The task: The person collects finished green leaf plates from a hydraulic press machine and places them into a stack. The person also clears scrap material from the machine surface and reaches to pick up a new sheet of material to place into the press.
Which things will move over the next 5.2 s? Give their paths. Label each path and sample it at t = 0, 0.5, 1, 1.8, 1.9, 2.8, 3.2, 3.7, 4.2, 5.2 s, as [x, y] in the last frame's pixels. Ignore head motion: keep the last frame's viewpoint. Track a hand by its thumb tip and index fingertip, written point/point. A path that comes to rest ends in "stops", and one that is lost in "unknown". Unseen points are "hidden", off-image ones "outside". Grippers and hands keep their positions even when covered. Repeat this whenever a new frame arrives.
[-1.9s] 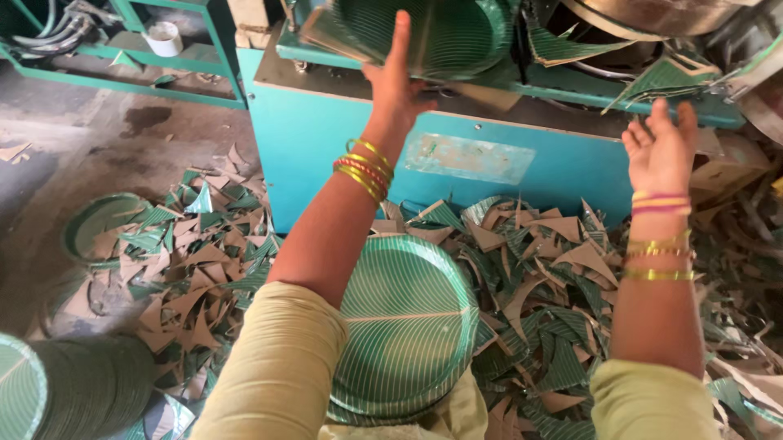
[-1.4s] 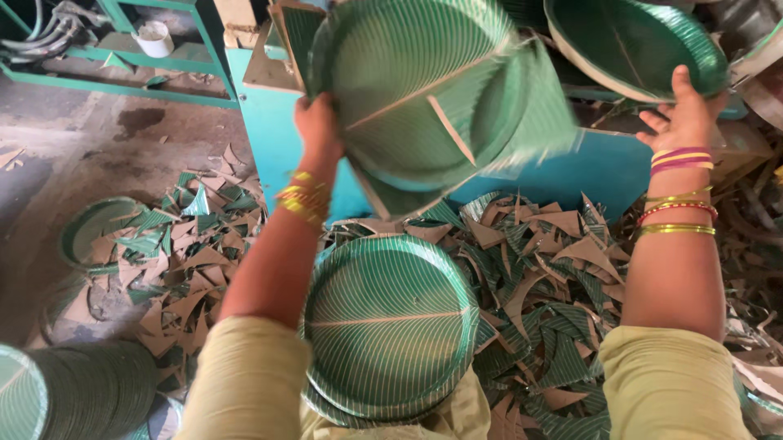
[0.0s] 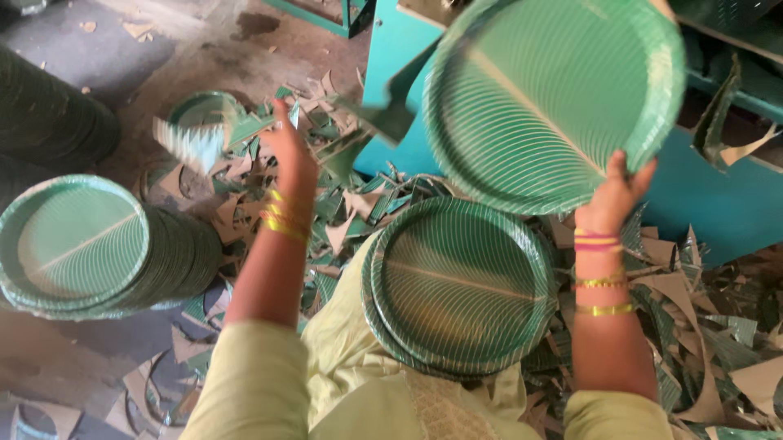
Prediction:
short stack of green leaf plates: [459, 287] [459, 287] [466, 277] [378, 220] [313, 216] [67, 211] hidden hidden hidden hidden
green leaf plate: [553, 98] [533, 182] [467, 247] [316, 233] [240, 231] [25, 197] [79, 219] stops
green leaf plate: hidden hidden hidden hidden hidden hidden outside [629, 97] [400, 163] [500, 220]
green corner offcut: hidden hidden hidden hidden hidden hidden hidden [505, 39] [331, 115] [422, 153]
left hand: [274, 93]/[266, 105] [327, 62]/[344, 61] [399, 234]/[379, 221] [281, 246]/[279, 256] [218, 264]/[228, 266] [152, 235]/[151, 242] [466, 157]/[464, 131] [521, 82]/[503, 70] [353, 156]/[344, 142] [429, 193]/[429, 181]
right hand: [618, 151]/[643, 139] [618, 205]/[630, 192] [557, 279]/[549, 267] [447, 217]/[435, 209] [385, 225]/[366, 203] [501, 161]/[493, 156] [773, 131]/outside outside outside [557, 248]/[590, 227]

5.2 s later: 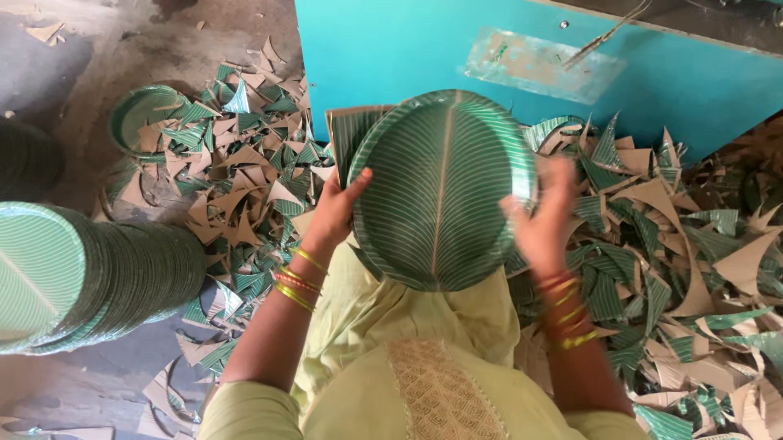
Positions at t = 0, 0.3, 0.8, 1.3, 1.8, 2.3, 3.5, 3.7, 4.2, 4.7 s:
green leaf plate: [443, 189] [469, 181] [488, 143] [388, 159] [433, 254] stops
green leaf plate: hidden hidden hidden hidden hidden hidden outside outside [180, 35] [398, 15]
green leaf plate: hidden hidden hidden hidden hidden hidden hidden outside [641, 14] [405, 147]
green corner offcut: [351, 132] [308, 95] hidden hidden hidden hidden hidden hidden hidden hidden
left hand: [368, 174]/[367, 159] [337, 133]/[359, 129] [388, 152]/[395, 143] [326, 209]/[317, 196] [361, 255]/[343, 230] [359, 249]/[354, 230] outside outside [133, 58]/[92, 32] [308, 98]/[301, 71]
right hand: [510, 202]/[538, 174] [536, 187]/[537, 175] [568, 193]/[567, 180] outside outside outside outside outside [716, 71]/[767, 28] [494, 113]/[506, 73]

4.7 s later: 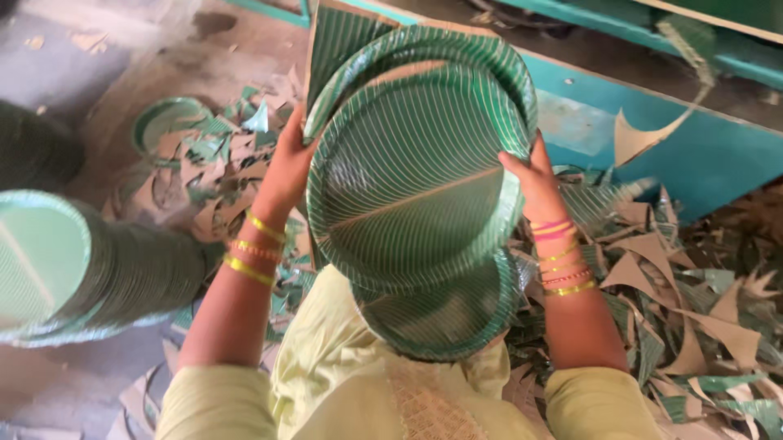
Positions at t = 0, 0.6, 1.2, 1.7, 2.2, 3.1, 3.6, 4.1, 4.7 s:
green leaf plate: [416, 178] [561, 100] [512, 148] [379, 123] [439, 233] [428, 275] [423, 285] stops
green leaf plate: hidden hidden hidden hidden hidden hidden hidden outside [199, 71]
left hand: [330, 126]/[327, 100] [324, 139]/[321, 138] [420, 127]/[404, 107] [322, 167]/[305, 158] [348, 203]/[344, 198] [357, 232]/[352, 218] [447, 124]/[433, 96] outside [165, 120]/[143, 88]
right hand: [503, 156]/[518, 120] [588, 182]/[609, 165] [588, 176]/[601, 159] [598, 258]/[591, 251] [550, 226]/[548, 222] [682, 84]/[688, 70] [772, 194]/outside outside outside

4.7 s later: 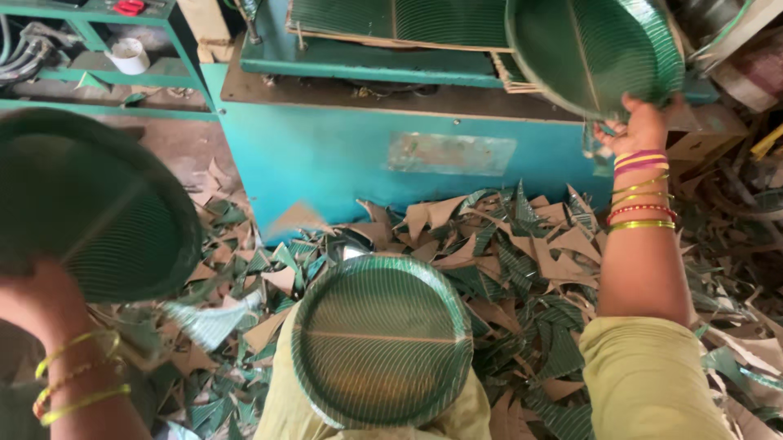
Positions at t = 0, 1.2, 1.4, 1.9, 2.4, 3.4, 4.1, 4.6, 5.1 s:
green leaf plate: [593, 46] [434, 174] [430, 214] [382, 309] [382, 325] [382, 331] [374, 331] stops
green leaf plate: hidden hidden hidden hidden hidden hidden hidden [381, 22] [274, 160]
long curved green offcut: hidden hidden hidden hidden [569, 66] [563, 120] hidden hidden hidden
left hand: [52, 265]/[19, 241] [289, 245]/[320, 240] [231, 189]/[242, 164] [317, 293]/[302, 295] [306, 312]/[294, 315] [295, 316]/[291, 313] [365, 152]/[348, 134] [352, 33]/[309, 73] [195, 175]/[189, 171]
right hand: [631, 88]/[652, 89] [496, 237]/[518, 215] [496, 234]/[511, 206] [484, 249]/[485, 232] [582, 64]/[555, 82] [548, 138]/[543, 150] [601, 192]/[583, 177] [651, 74]/[673, 81] [618, 124]/[648, 118]

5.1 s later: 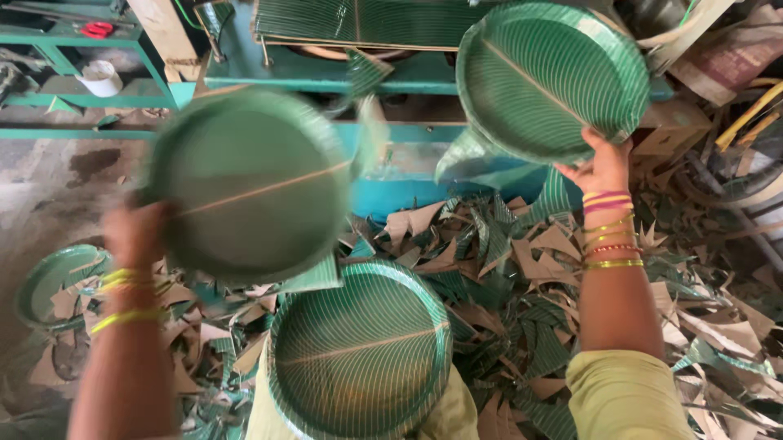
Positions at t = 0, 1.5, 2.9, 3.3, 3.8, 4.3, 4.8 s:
green leaf plate: [248, 186] [391, 217] hidden hidden hidden hidden hidden
green leaf plate: [552, 83] [457, 163] [350, 355] stops
green leaf plate: hidden hidden hidden hidden hidden [346, 44] [364, 53]
left hand: [165, 207]/[159, 202] [185, 251]/[122, 248] [273, 328]/[274, 306] [268, 333]/[268, 309] [236, 280]/[221, 262] [304, 131]/[293, 118] [323, 67]/[279, 106]
right hand: [587, 135]/[615, 129] [518, 211]/[536, 199] [434, 318]/[433, 296] [430, 318]/[427, 293] [469, 283]/[459, 268] [493, 195]/[498, 146] [611, 62]/[643, 65]

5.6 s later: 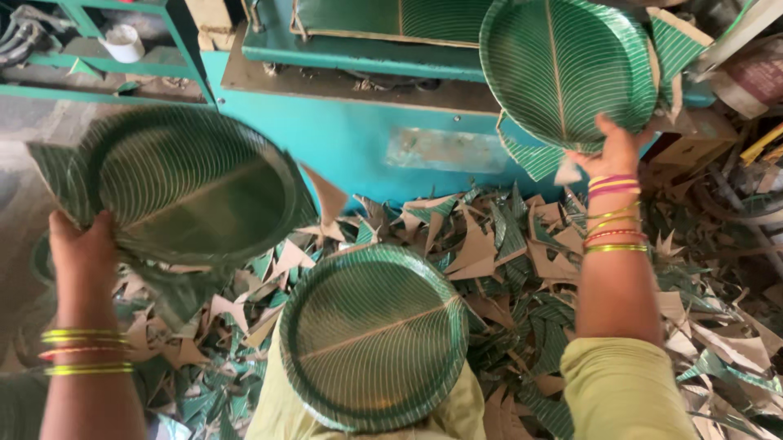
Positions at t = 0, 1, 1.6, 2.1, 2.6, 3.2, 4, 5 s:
green leaf plate: [568, 71] [433, 161] [410, 185] [283, 154] [389, 305] [194, 335] outside outside
green corner offcut: [55, 171] [142, 164] hidden hidden hidden hidden hidden hidden
left hand: [108, 217]/[91, 210] [194, 181]/[192, 185] [230, 168]/[247, 153] [230, 202]/[208, 192] [318, 317]/[302, 307] [108, 437]/[107, 435] [244, 329]/[228, 296] [216, 218]/[195, 180]
right hand: [605, 112]/[626, 121] [496, 207]/[503, 190] [494, 214]/[493, 195] [568, 229]/[571, 235] [540, 315]/[534, 320] [276, 304]/[264, 289] [440, 154]/[464, 123] [617, 90]/[616, 103]

